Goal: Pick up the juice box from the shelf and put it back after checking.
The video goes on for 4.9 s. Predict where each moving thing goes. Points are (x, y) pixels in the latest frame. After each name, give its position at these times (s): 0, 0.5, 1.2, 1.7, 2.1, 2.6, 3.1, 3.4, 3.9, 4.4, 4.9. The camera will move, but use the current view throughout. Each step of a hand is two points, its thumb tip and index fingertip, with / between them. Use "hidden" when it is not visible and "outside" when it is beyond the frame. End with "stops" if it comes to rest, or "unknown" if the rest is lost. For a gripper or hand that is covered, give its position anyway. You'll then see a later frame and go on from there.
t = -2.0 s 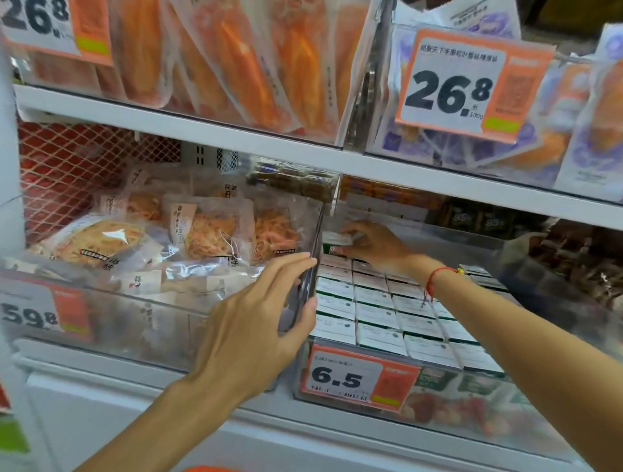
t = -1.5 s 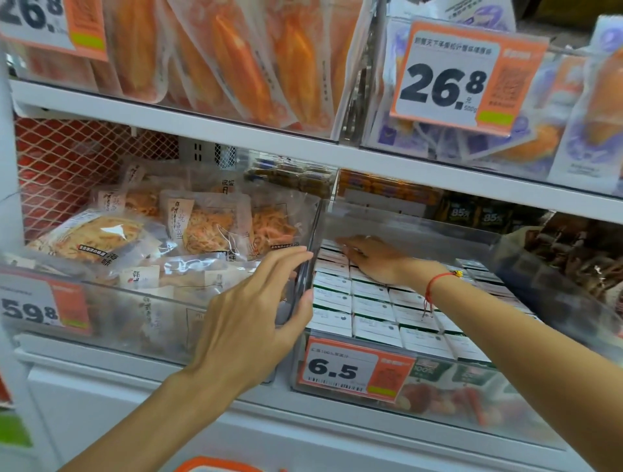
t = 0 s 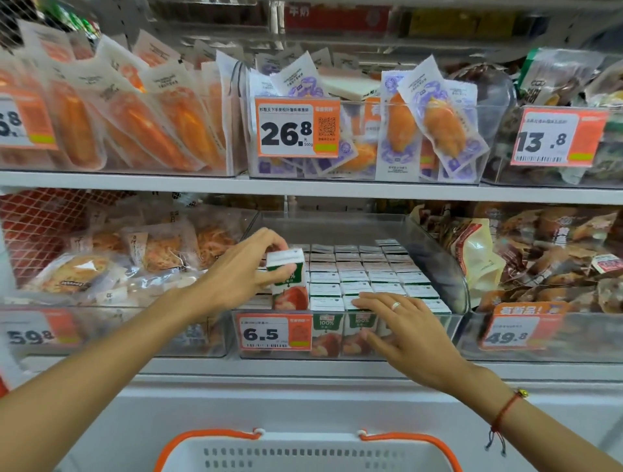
green and white apple juice box: (287, 278) (295, 399) (307, 421) (302, 429) (308, 434) (309, 414) (308, 412) (314, 412) (308, 403) (306, 391) (303, 436)
left hand: (292, 266)/(286, 256) (269, 349)/(279, 342) (295, 404)/(305, 390) (299, 404)/(293, 402) (307, 418)/(303, 389) (297, 400)/(302, 381) (301, 407)/(306, 383) (301, 405)/(305, 387) (323, 441)/(307, 361) (319, 434)/(301, 354) (297, 403)/(302, 397)
right hand: (360, 331)/(351, 300) (331, 357)/(298, 380) (314, 425)/(306, 411) outside/(307, 407) (325, 416)/(328, 416) (303, 457)/(314, 418) (308, 452)/(302, 423) (301, 453)/(327, 417) (328, 417)/(318, 359) (332, 432)/(319, 375) (323, 453)/(307, 416)

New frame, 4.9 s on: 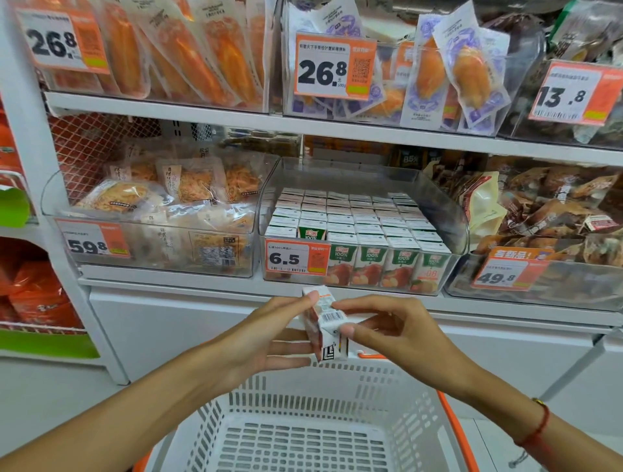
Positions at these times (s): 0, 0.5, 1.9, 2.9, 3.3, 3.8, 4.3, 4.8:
green and white apple juice box: (325, 323) (330, 333) (300, 204) (314, 239) stops
green and white apple juice box: (312, 232) (312, 232) (312, 232) (312, 232) (312, 232) (312, 232) (319, 229) (321, 204)
left hand: (323, 298)/(322, 303) (327, 307)/(320, 327) (302, 202)/(297, 167) (312, 233)/(318, 231) (274, 244)/(279, 218) (265, 227)/(255, 201) (262, 226)/(254, 201) (258, 224)/(255, 205)
right hand: (343, 328)/(331, 306) (349, 321)/(337, 307) (361, 254)/(356, 232) (365, 267)/(359, 238) (345, 238)/(341, 224) (312, 229)/(311, 221) (308, 226)/(310, 217) (322, 185)/(316, 171)

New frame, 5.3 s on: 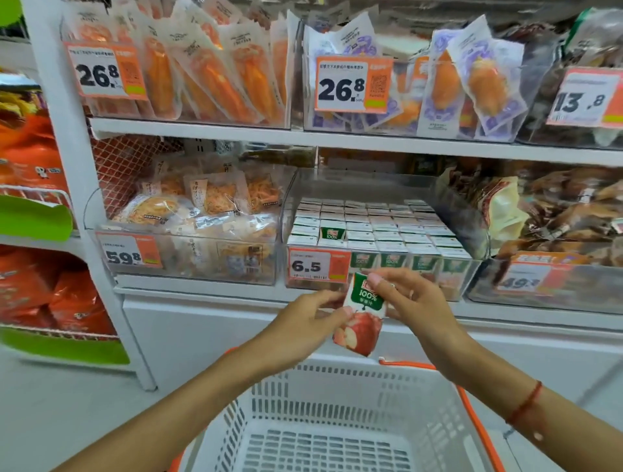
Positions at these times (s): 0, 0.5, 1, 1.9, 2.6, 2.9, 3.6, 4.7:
left hand: (352, 303)/(361, 292) (348, 302)/(353, 296) (344, 308)/(356, 305) (360, 306)/(361, 302) (358, 315)/(357, 311) (356, 308)/(362, 299) (357, 307)/(355, 297) (350, 290)/(345, 282)
right hand: (369, 278)/(364, 277) (368, 309)/(363, 279) (349, 343)/(361, 273) (371, 331)/(360, 303) (351, 346)/(368, 314) (366, 331)/(358, 314) (367, 321)/(365, 311) (376, 329)/(360, 286)

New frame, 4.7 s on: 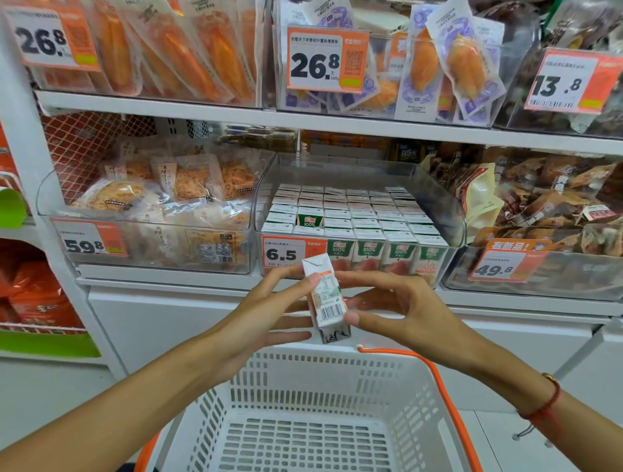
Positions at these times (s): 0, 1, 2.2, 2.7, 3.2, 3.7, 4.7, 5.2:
green and white apple juice box: (327, 299) (327, 272) (311, 199) (310, 220) stops
green and white apple juice box: (310, 219) (310, 219) (310, 219) (310, 219) (310, 219) (310, 219) (312, 211) (338, 209)
left hand: (320, 278)/(318, 270) (324, 268)/(305, 245) (320, 192)/(320, 174) (314, 223)/(318, 209) (303, 210)/(311, 199) (261, 224)/(253, 190) (261, 226)/(249, 192) (259, 213)/(254, 186)
right hand: (345, 317)/(331, 274) (353, 294)/(340, 269) (362, 244)/(358, 224) (361, 246)/(360, 225) (361, 245)/(359, 224) (308, 219)/(308, 219) (307, 213)/(308, 202) (345, 188)/(341, 178)

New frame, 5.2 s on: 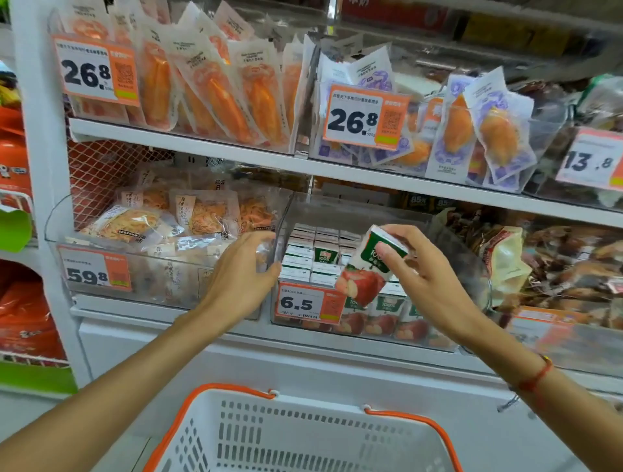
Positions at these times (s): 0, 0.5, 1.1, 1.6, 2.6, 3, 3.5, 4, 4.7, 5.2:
green and white apple juice box: (370, 267) (357, 390) (350, 374) (343, 378) (346, 369) (352, 368) (347, 370) (359, 368) (357, 363) (360, 354)
left hand: (280, 259)/(277, 230) (355, 363)/(364, 343) (341, 355)/(343, 340) (343, 357)/(336, 335) (359, 368)/(352, 349) (362, 361)/(356, 337) (345, 353)/(341, 342) (344, 351)/(355, 341) (364, 380)/(356, 323) (357, 382)/(356, 323)
right hand: (380, 246)/(374, 234) (361, 344)/(348, 339) (358, 398)/(349, 352) (335, 408)/(355, 355) (360, 368)/(354, 336) (356, 390)/(336, 370) (352, 379)/(363, 369) (366, 370)/(348, 351) (374, 369)/(363, 324) (376, 385)/(377, 324)

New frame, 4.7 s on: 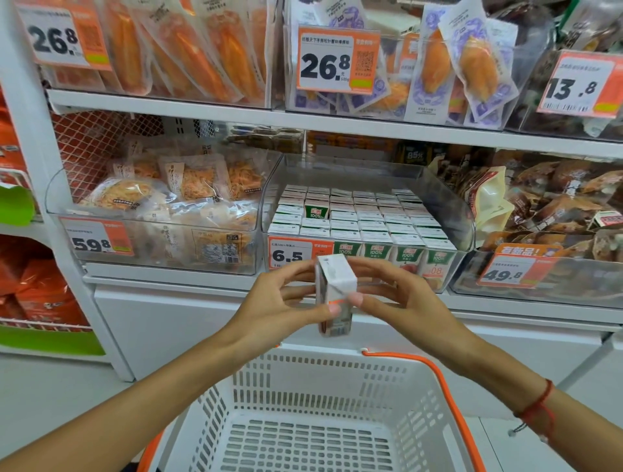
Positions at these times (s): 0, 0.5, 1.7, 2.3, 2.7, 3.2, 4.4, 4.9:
green and white apple juice box: (335, 295) (337, 286) (334, 292) (339, 289) (346, 287) (353, 221) (318, 216) (321, 216)
left hand: (342, 309)/(335, 262) (337, 312)/(334, 261) (320, 279)/(323, 268) (336, 302)/(334, 261) (331, 301)/(338, 263) (299, 243)/(287, 192) (261, 231)/(259, 204) (258, 227)/(259, 202)
right hand: (351, 299)/(341, 262) (351, 311)/(352, 259) (329, 320)/(348, 271) (355, 298)/(348, 260) (356, 302)/(358, 265) (356, 239)/(362, 199) (322, 215)/(319, 212) (316, 206)/(316, 202)

